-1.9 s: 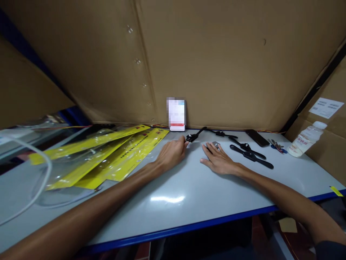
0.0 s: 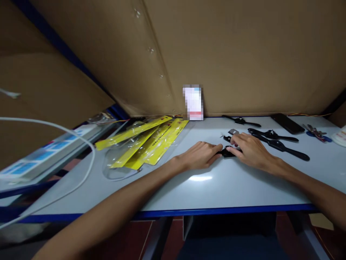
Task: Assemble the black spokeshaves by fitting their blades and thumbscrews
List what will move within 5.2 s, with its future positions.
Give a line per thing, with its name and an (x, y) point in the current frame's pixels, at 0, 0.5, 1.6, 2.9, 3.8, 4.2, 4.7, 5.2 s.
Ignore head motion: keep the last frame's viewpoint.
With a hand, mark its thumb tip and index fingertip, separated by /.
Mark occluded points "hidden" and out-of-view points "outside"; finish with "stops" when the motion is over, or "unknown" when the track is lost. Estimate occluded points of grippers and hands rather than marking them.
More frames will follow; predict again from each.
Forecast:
left hand: (220, 155)/(218, 155) (220, 155)/(218, 156) (219, 155)/(216, 156) (217, 155)/(225, 148) stops
right hand: (229, 147)/(231, 147) (230, 149)/(228, 150) (230, 149)/(228, 152) (233, 150)/(227, 153) (232, 148)/(227, 149) (230, 148)/(227, 147) (232, 150)/(227, 151) (235, 151)/(227, 154)

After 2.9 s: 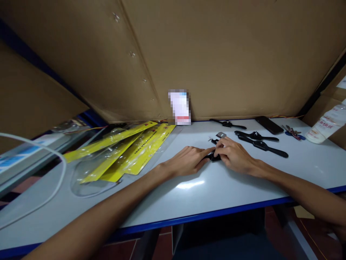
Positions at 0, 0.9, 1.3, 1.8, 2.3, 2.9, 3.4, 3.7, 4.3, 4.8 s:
silver thumbscrew: (214, 153) (214, 152) hidden hidden hidden (215, 152) (215, 152) (215, 152) (220, 147) (224, 146)
left hand: (205, 159)/(213, 151) (206, 159)/(215, 150) (206, 159)/(215, 150) (206, 159)/(214, 151) (206, 159)/(214, 151) (206, 159)/(215, 150) (206, 158)/(215, 149) (206, 158)/(214, 150) (207, 159)/(207, 157) (208, 159)/(205, 159)
right hand: (221, 152)/(215, 156) (219, 151)/(215, 152) (218, 151)/(215, 150) (220, 152)/(215, 154) (223, 153)/(215, 157) (216, 152)/(216, 149) (216, 154)/(217, 151) (218, 153)/(216, 154) (218, 151)/(218, 149) (230, 133)/(234, 138)

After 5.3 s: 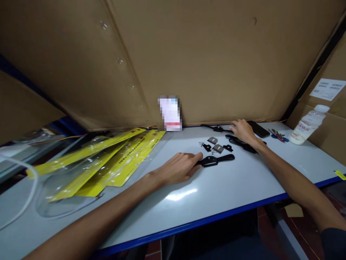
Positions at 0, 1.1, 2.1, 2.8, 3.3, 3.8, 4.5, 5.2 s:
black spokeshave: (209, 161) (165, 162) (188, 138) stops
black spokeshave: (217, 129) (227, 131) (208, 163) (203, 162) (205, 160) (205, 160) (203, 160) (209, 167)
left hand: (199, 165)/(196, 166) (152, 168)/(150, 169) (205, 169)/(199, 163) (202, 164)/(199, 160) (202, 164)/(199, 162) (202, 164)/(199, 162) (205, 165)/(200, 161) (207, 170)/(197, 169)
right hand: (230, 128)/(231, 127) (234, 137)/(235, 136) (223, 160)/(221, 157) (230, 249)/outside unknown

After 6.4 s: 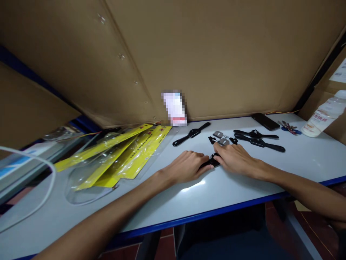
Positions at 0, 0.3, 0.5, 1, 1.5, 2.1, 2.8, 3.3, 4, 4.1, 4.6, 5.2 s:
right hand: (217, 156)/(215, 156) (225, 153)/(220, 159) (224, 157)/(218, 166) (223, 154)/(219, 160) (219, 155)/(211, 156) (222, 156)/(214, 163) (220, 156)/(215, 163) (218, 154)/(214, 157) (217, 157)/(216, 161) (218, 157)/(215, 162) (223, 142)/(219, 143) (217, 160)/(217, 157)

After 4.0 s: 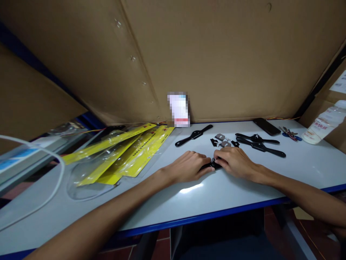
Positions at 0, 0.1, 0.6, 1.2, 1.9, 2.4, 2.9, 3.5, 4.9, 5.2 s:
black spokeshave: (217, 165) (217, 165) (219, 164) (219, 166) (220, 166) (212, 140) (196, 138) stops
black spokeshave: (257, 139) (257, 139) (257, 139) (257, 139) (257, 139) (257, 139) (257, 138) (233, 157) (219, 170) (219, 169)
slotted steel blade: hidden hidden (217, 160) (217, 159) (221, 148) stops
left hand: (214, 168)/(205, 169) (213, 169)/(206, 169) (214, 169)/(203, 170) (215, 170)/(204, 170) (215, 172)/(203, 170) (204, 148)/(193, 148) (192, 143)/(183, 143) (195, 138)/(196, 140) (219, 176)/(209, 171) (219, 175)/(207, 172)
right hand: (218, 160)/(217, 163) (219, 159)/(216, 164) (225, 145)/(221, 146) (218, 163)/(219, 160) (230, 133)/(230, 137) (266, 135)/(261, 135) (264, 146)/(263, 143) (248, 157)/(247, 156) (224, 165)/(222, 171) (223, 167)/(224, 168)

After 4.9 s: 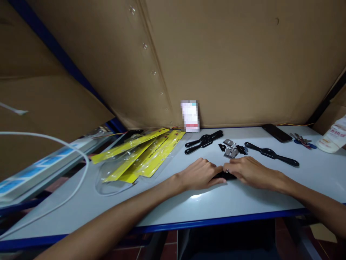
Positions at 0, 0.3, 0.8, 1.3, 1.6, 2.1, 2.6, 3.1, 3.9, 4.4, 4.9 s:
right hand: (233, 171)/(230, 177) (231, 173)/(232, 174) (231, 171)/(230, 176) (227, 171)/(229, 168) (227, 173)/(229, 176) (231, 171)/(229, 176) (232, 172)/(230, 177) (231, 170)/(228, 173) (233, 171)/(228, 178) (231, 168)/(226, 170) (229, 169)/(226, 168)

